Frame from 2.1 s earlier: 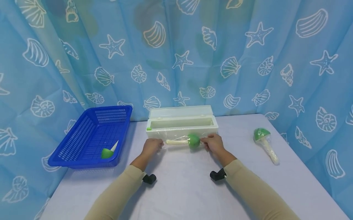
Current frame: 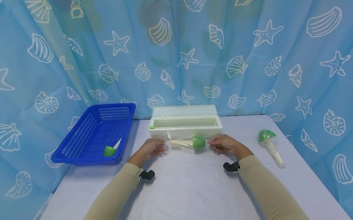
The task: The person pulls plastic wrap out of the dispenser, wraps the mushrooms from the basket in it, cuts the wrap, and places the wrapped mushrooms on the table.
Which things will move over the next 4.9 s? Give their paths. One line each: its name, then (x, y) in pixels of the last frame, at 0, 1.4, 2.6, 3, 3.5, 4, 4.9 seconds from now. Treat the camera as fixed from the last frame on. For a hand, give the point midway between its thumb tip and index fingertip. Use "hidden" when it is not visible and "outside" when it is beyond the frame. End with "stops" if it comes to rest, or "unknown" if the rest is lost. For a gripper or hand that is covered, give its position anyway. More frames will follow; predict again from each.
green slide cutter: (152, 128) (152, 128) (153, 126) (153, 127) (155, 126) (168, 127) (206, 127)
left hand: (169, 140) (161, 124) (159, 128) (160, 128) stops
right hand: (210, 141) (171, 125) (156, 127) (159, 126) (160, 126) (172, 126) (206, 123)

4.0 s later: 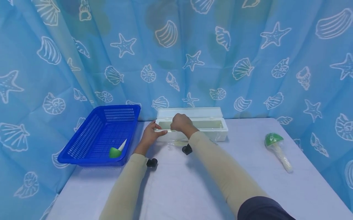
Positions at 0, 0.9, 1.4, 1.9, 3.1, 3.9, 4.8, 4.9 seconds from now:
green-capped toy mushroom: (182, 144) (182, 144) (182, 144) (182, 144) (182, 144) (201, 146) stops
green slide cutter: (173, 129) (211, 129) (224, 129) hidden hidden (225, 127) stops
clear plastic wrap sheet: (180, 141) (180, 141) (180, 141) (180, 141) (200, 141) (198, 142) (199, 145) (200, 145)
left hand: (167, 130) (168, 130) (167, 130) (168, 128) (175, 137) stops
right hand: (177, 128) (212, 126) (224, 127) (217, 130) (217, 131) (207, 136) (211, 133) (213, 131)

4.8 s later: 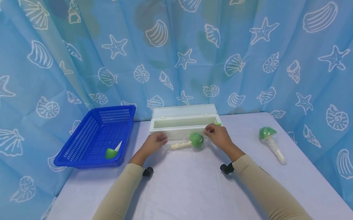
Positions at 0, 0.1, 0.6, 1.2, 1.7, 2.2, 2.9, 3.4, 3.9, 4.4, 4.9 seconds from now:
clear plastic wrap sheet: (186, 141) (186, 140) (186, 143) (184, 147) (189, 149) (191, 146) (191, 148) (190, 146) (192, 145) (193, 138) (195, 141)
left hand: (171, 138) (170, 137) (169, 137) (171, 143) (183, 158) (181, 146) (183, 150) (184, 150) (185, 150) (186, 146) (193, 148)
right hand: (206, 130) (207, 128) (202, 131) (199, 134) (196, 136) (202, 136) (198, 135) (197, 135) (200, 135) (209, 127) (201, 124)

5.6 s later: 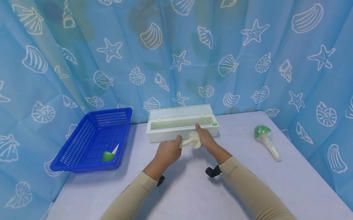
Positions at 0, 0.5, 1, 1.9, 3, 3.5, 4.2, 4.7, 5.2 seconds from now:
green-capped toy mushroom: (190, 141) (192, 136) (193, 140) (190, 141) (195, 139) (191, 134) (233, 142) (245, 139) (241, 141)
clear plastic wrap sheet: (190, 141) (192, 136) (193, 140) (190, 141) (195, 139) (191, 134) (233, 142) (245, 140) (241, 141)
left hand: (181, 142) (187, 145) (188, 141) (183, 147) (185, 147) (185, 148) (169, 144) (155, 135) (154, 130)
right hand: (197, 129) (194, 126) (200, 127) (195, 128) (202, 123) (202, 123) (236, 127) (250, 131) unknown

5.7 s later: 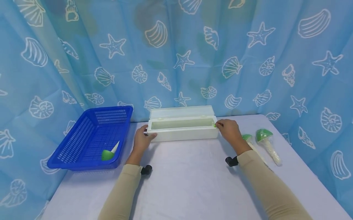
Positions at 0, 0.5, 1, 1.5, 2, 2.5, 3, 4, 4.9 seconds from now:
green slide cutter: (215, 125) (213, 125) (178, 129) (150, 130) hidden hidden hidden hidden hidden
left hand: (156, 128) (156, 128) (156, 128) (156, 129) (161, 128) (163, 126) (161, 127) (164, 125) (162, 121)
right hand: (218, 123) (212, 124) (181, 128) (156, 134) (190, 125) (209, 123) (206, 126) (200, 123) (203, 119)

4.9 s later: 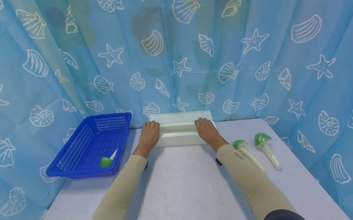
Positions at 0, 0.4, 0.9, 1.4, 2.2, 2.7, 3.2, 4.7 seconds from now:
clear plastic wrap sheet: (178, 128) (178, 128) (178, 129) (179, 128) (177, 125) (177, 123) (180, 121) (176, 115)
left hand: (160, 126) (160, 125) (160, 126) (159, 126) (156, 117) (155, 113) (160, 108) (153, 102)
right hand: (201, 124) (203, 121) (202, 126) (204, 123) (206, 115) (207, 110) (209, 114) (205, 97)

